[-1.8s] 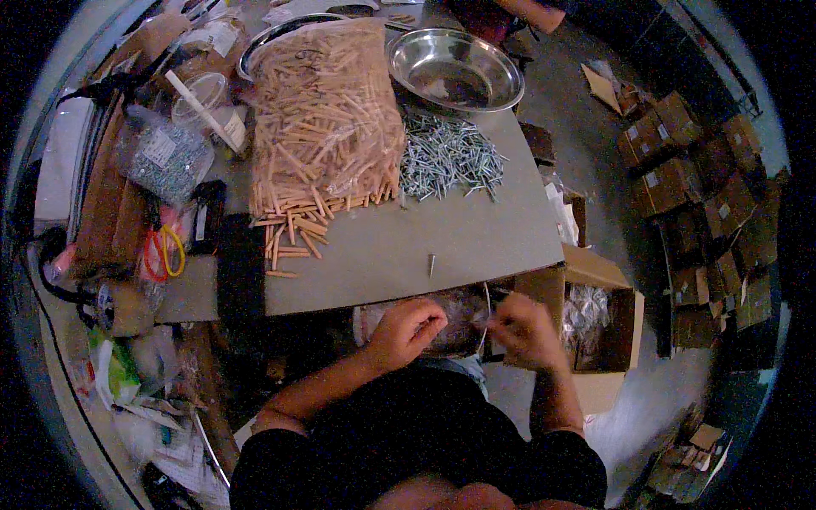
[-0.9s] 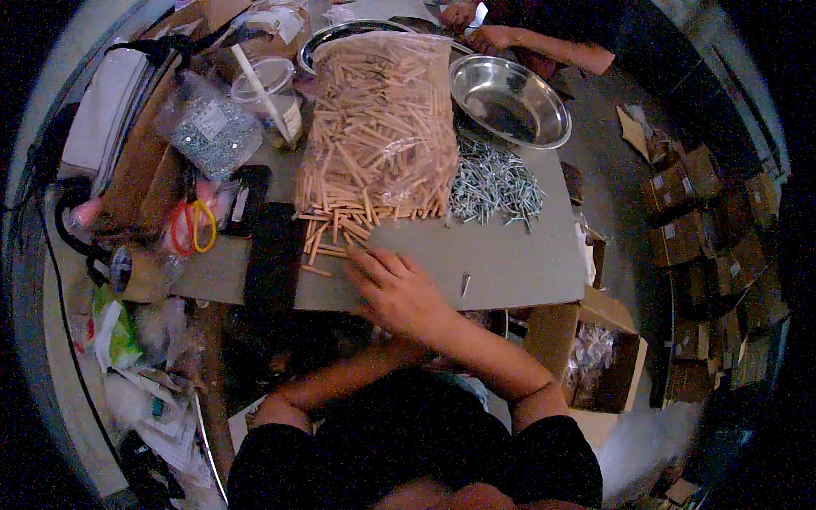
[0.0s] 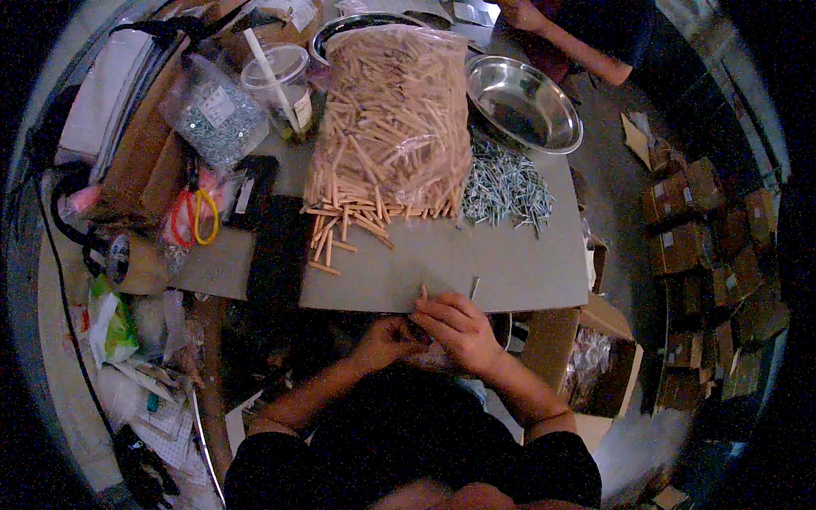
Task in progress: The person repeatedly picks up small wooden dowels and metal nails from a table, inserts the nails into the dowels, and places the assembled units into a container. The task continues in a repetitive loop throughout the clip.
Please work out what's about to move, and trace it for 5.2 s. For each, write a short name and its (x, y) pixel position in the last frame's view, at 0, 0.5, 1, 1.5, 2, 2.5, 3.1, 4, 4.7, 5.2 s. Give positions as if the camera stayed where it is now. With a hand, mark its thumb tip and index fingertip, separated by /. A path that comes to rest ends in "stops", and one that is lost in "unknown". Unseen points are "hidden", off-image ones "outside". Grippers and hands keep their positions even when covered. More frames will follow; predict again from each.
small clear plastic bag: (428, 349) (449, 339) (445, 353) (447, 355) (445, 351) (468, 342) (465, 340) (467, 349) (481, 347) hidden
silver metal nail: hidden hidden (538, 236) (535, 236) (530, 269) hidden hidden hidden hidden hidden
left hand: (423, 347)/(423, 341) (454, 367)/(448, 347) (453, 370)/(445, 355) (455, 369)/(446, 355) (454, 366)/(444, 353) (474, 348)/(472, 341) (485, 358)/(491, 344) (477, 378)/(486, 337) (466, 360)/(464, 351) (381, 477)/(399, 479)
right hand: (431, 336)/(419, 316) (448, 354)/(449, 339) (545, 244)/(549, 239) (543, 246)/(546, 232) (536, 271)/(532, 259) (494, 298)/(472, 281) (483, 351)/(469, 337) (477, 372)/(471, 359) (497, 360)/(504, 354) (576, 326)/(582, 320)

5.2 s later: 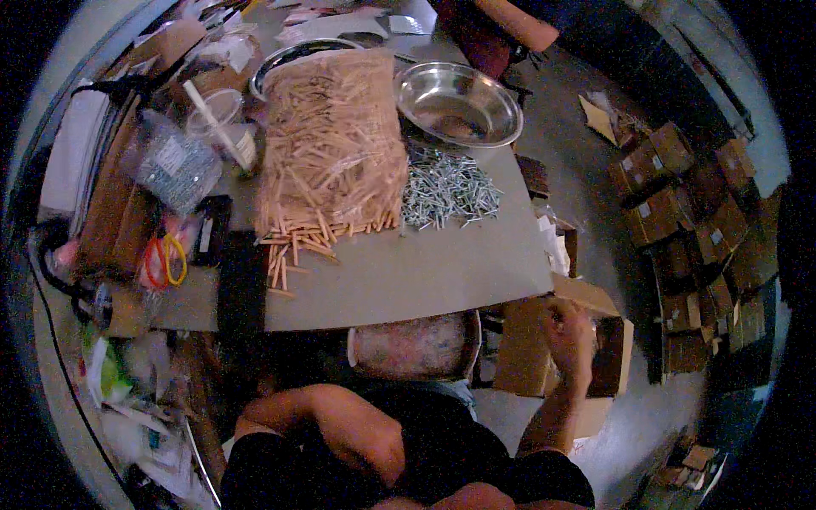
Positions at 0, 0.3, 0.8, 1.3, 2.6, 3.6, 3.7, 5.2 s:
small clear plastic bag: hidden hidden hidden hidden (418, 351) (394, 349) (399, 349) (419, 328)
left hand: (356, 478)/(375, 480) (372, 479)/(384, 479) (356, 471)/(371, 474) (408, 368)/(416, 356) (404, 351)/(403, 350) (399, 335)/(392, 332) (405, 336)/(396, 332) (434, 321)/(423, 314)
right hand: (549, 318)/(555, 311) (399, 301)/(387, 283) (439, 304)/(429, 289) (557, 267)/(558, 255) (431, 341)/(434, 334) (421, 297)/(420, 292) (425, 303)/(423, 297) (474, 179)/(484, 173)

